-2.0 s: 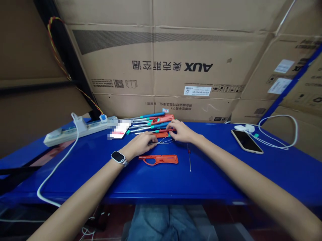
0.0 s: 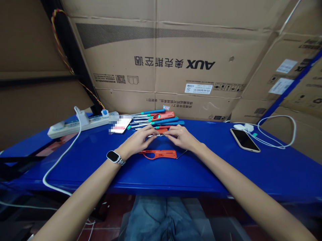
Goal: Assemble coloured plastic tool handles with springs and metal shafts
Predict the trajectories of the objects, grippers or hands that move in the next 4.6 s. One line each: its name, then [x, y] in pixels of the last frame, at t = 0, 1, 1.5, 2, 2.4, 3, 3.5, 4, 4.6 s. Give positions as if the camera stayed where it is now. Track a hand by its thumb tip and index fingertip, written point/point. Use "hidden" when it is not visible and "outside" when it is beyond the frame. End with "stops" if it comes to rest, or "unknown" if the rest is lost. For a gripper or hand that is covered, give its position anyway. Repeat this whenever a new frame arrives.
metal shaft with wires: [153, 136] [156, 135] [157, 136] [156, 135] [152, 133] [148, 134] [146, 139] [143, 141] [115, 154]
small clear fuel cartridge: hidden hidden hidden hidden [173, 140] [170, 137] [166, 142] [160, 143] [162, 141]
left hand: [156, 137]/[160, 136] [157, 136]/[159, 136] [159, 137]/[160, 137] [158, 136]/[163, 134] [154, 134]/[159, 132] [151, 135]/[150, 136] [149, 141]/[150, 141] [146, 142]/[146, 143] [156, 161]/[158, 156]
right hand: [166, 136]/[161, 136] [169, 135]/[162, 135] [164, 137]/[159, 138] [163, 136]/[159, 136] [169, 143]/[165, 132] [169, 140]/[166, 138] [171, 145]/[166, 142] [163, 150]/[160, 149] [163, 154]/[159, 155]

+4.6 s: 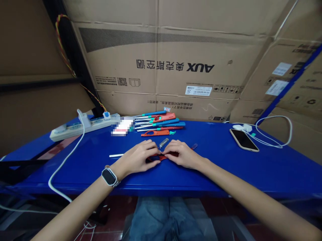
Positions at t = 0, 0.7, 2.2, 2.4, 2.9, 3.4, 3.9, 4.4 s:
orange handle shell half: [162, 157] [161, 158] [166, 156] [166, 155] [166, 158] [168, 157] [165, 157] [162, 156]
metal shaft with wires: [119, 155] [122, 154] [127, 153] [127, 152] [124, 153] [122, 153] [124, 153] [121, 154]
small clear fuel cartridge: [164, 142] [164, 142] [164, 143] [164, 144] [167, 147] stops
left hand: [159, 161]/[161, 157] [160, 157]/[162, 159] [160, 160]/[160, 163] [161, 161]/[162, 162] [166, 151]/[162, 153] [166, 158]/[164, 148] [157, 156]/[157, 153] [153, 149]/[153, 152]
right hand: [165, 155]/[162, 156] [167, 157]/[164, 159] [167, 146]/[162, 145] [166, 145]/[164, 145] [169, 147]/[165, 147] [170, 147]/[166, 149] [166, 149]/[166, 148] [167, 152]/[167, 150]

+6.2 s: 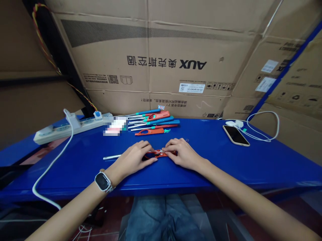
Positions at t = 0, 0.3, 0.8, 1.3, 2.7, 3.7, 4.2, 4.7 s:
left hand: [157, 159]/[154, 154] [157, 159]/[153, 156] [147, 152]/[149, 154] stops
right hand: [166, 152]/[162, 153] [167, 152]/[162, 153] [162, 152]/[158, 149] [157, 150]/[155, 153] stops

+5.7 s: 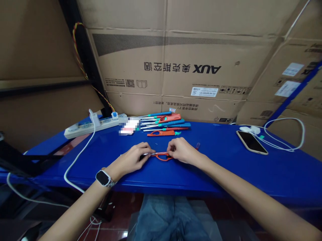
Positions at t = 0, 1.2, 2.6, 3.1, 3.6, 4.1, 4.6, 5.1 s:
metal shaft with wires: [146, 155] [132, 148] [131, 151] [131, 150] [130, 150] [136, 146] [137, 146] [133, 150]
left hand: [151, 154]/[158, 154] [158, 149]/[162, 151] [160, 150]/[159, 153] [159, 150]/[158, 154] [158, 150]/[158, 154] [161, 151]/[166, 152] [165, 155]/[167, 153] [163, 155]/[166, 154]

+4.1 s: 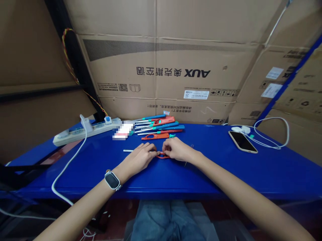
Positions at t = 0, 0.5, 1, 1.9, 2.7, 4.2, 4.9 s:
metal shaft with wires: [130, 151] [131, 150] [127, 155] [125, 157] [144, 155] stops
green plastic trigger: [173, 135] [173, 135] [173, 135] [173, 135] [172, 136] [166, 142] [163, 145]
left hand: [156, 155]/[161, 155] [159, 159]/[161, 156] [158, 158]/[161, 157] [158, 159]/[160, 155] [159, 137]/[161, 138] [163, 144]/[168, 140] [160, 144]/[161, 144]
right hand: [167, 152]/[164, 155] [166, 158]/[166, 157] [168, 158]/[167, 160] [165, 154]/[164, 155] [174, 138]/[171, 136] [166, 139]/[165, 135] [164, 144]/[165, 142]

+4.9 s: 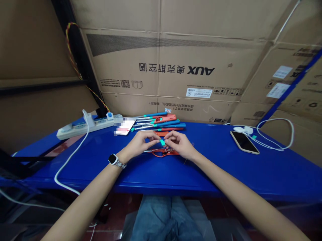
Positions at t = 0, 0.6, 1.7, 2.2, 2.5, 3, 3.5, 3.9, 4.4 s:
orange handle shell half: [166, 153] [164, 153] [159, 155] [159, 156] [160, 155] [170, 153] stops
orange handle shell half: [161, 134] [161, 134] [161, 134] [161, 134] [161, 134] [156, 134] [162, 129] [170, 138] [168, 152]
metal shaft with wires: [147, 151] [122, 152] [147, 153] [147, 152] [147, 152] [147, 151] [150, 151] stops
green plastic trigger: [163, 143] [160, 153] [163, 151] stops
left hand: [160, 141]/[161, 142] [157, 150]/[158, 152] [158, 154]/[160, 153] [159, 156]/[160, 158] [159, 156]/[160, 158] [155, 151]/[160, 149] [151, 141]/[155, 140] [151, 141]/[156, 137] [149, 140]/[152, 140]
right hand: [164, 142]/[165, 140] [168, 156]/[166, 158] [163, 152]/[163, 152] [164, 152]/[164, 153] [163, 152]/[164, 154] [164, 138]/[161, 137] [168, 133]/[160, 130] [171, 144]/[170, 138] [169, 156]/[166, 150]

